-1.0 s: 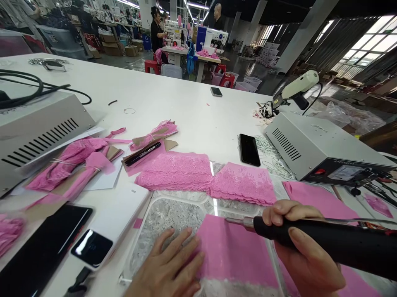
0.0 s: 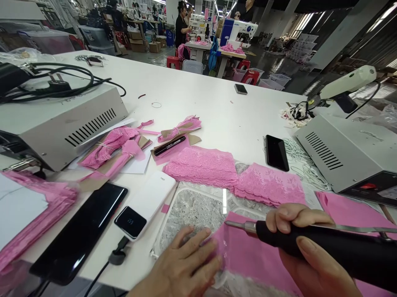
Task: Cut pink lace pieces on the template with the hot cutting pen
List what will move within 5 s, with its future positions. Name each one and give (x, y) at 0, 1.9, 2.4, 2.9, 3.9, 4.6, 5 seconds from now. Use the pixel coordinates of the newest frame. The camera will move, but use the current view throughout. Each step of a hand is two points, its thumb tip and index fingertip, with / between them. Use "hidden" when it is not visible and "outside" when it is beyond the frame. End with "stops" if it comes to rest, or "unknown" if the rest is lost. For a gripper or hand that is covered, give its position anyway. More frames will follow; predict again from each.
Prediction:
black hot cutting pen: (329, 247) (303, 267) outside outside outside outside outside
left hand: (214, 270)/(221, 259) (205, 287)/(211, 270) unknown
right hand: (304, 233)/(301, 228) (291, 256)/(286, 245) outside/(387, 246) outside outside outside outside

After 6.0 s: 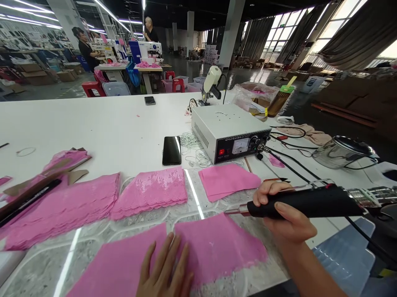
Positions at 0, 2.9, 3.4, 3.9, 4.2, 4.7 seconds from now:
black hot cutting pen: (304, 203) outside outside (352, 252) (308, 229) (290, 223)
right hand: (275, 202)/(273, 194) (376, 257)/(355, 239) (361, 251)/(348, 236) (350, 244)/(347, 236) (276, 221)/(276, 212) (260, 217)/(259, 212)

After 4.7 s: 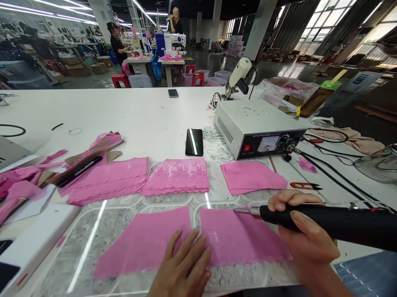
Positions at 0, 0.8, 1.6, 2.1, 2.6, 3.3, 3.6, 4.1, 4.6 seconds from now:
black hot cutting pen: (329, 222) (289, 223) (238, 237) hidden (286, 258) outside outside stops
lined pink lace piece: (242, 237) (242, 237) (242, 237) (242, 237) (242, 237) (242, 237) (242, 237) (241, 241) (246, 245)
left hand: (207, 264)/(212, 252) (209, 272)/(211, 255) (208, 277)/(211, 261) (208, 281)/(211, 268) (202, 284)/(210, 270) (278, 234)/(288, 238) (275, 233)/(283, 237) (278, 234)/(289, 238) (298, 251)/(300, 254)
right hand: (293, 212)/(293, 206) (267, 209)/(268, 204) (244, 215)/(244, 211) (256, 232)/(251, 225) (279, 223)/(276, 216) (366, 253)/(359, 245) (296, 253)/(295, 254) (302, 250)/(295, 258) (312, 252)/(298, 259)

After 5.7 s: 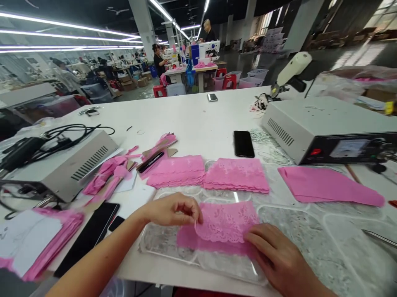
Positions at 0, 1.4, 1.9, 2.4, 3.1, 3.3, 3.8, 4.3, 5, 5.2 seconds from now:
lined pink lace piece: (202, 240) hidden hidden (215, 224) (176, 169) (176, 170) (175, 167) (175, 164) hidden hidden
lined pink lace piece: (226, 222) (221, 229) (220, 230) (216, 221) (176, 165) (175, 166) (174, 164) (173, 161) (172, 167) (172, 167)
left hand: (200, 223)/(196, 226) (182, 241)/(184, 242) (179, 238)/(181, 243) (176, 220)/(175, 227) (157, 173)/(157, 172) (159, 175)/(159, 173) (169, 177)/(164, 171) (161, 167)/(162, 166) (176, 179)/(179, 181) (204, 182)/(204, 182)

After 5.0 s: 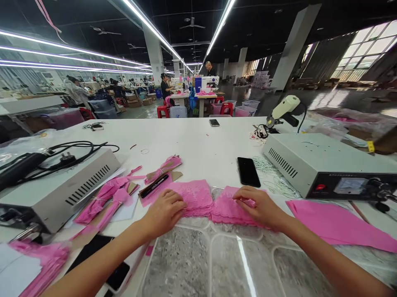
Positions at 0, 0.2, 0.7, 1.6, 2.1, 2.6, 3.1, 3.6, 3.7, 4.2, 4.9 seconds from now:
scalloped pink lace piece: (236, 205) (236, 205) (236, 205) (249, 202) (247, 203) (246, 202) (245, 281) (242, 290) (242, 292) (247, 296) (245, 295)
left hand: (184, 208)/(186, 211) (213, 213)/(212, 213) (220, 208)/(216, 205) (221, 210)/(217, 208) (221, 209)/(218, 205) (225, 201)/(222, 198) (202, 291)/outside outside outside outside outside
right hand: (237, 199)/(231, 202) (248, 213)/(243, 211) (250, 212)/(246, 210) (234, 210)/(232, 213) (235, 205)/(235, 211) (233, 205)/(234, 202) outside outside outside outside (203, 291)/outside

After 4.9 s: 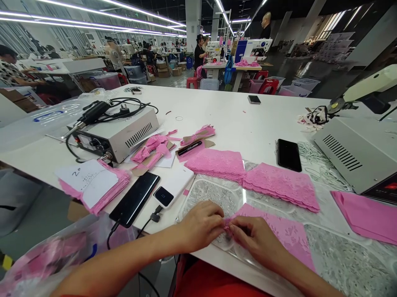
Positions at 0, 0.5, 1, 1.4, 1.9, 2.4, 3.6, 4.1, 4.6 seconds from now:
scalloped pink lace piece: (274, 235) (276, 234) (277, 237) (280, 235) (342, 256) (360, 277) (371, 274) stops
scalloped pink lace piece: hidden hidden hidden (246, 240) (257, 229) (270, 232) (276, 218) stops
plain pink fabric piece: (368, 217) (368, 217) (368, 217) (368, 217) (368, 217) (368, 217) (378, 214) (381, 213) (360, 268)
left hand: (224, 229)/(223, 229) (221, 231)/(221, 236) (218, 230)/(223, 232) (227, 239)/(237, 241) (232, 238)/(238, 237) (260, 222)/(270, 233) (365, 213)/(356, 207) (392, 212)/(377, 205) (337, 257)/(349, 268)
right hand: (230, 225)/(238, 242) (230, 220)/(238, 233) (230, 227)/(231, 234) (238, 214)/(240, 223) outside outside (391, 223)/(379, 216) outside/(394, 220) outside

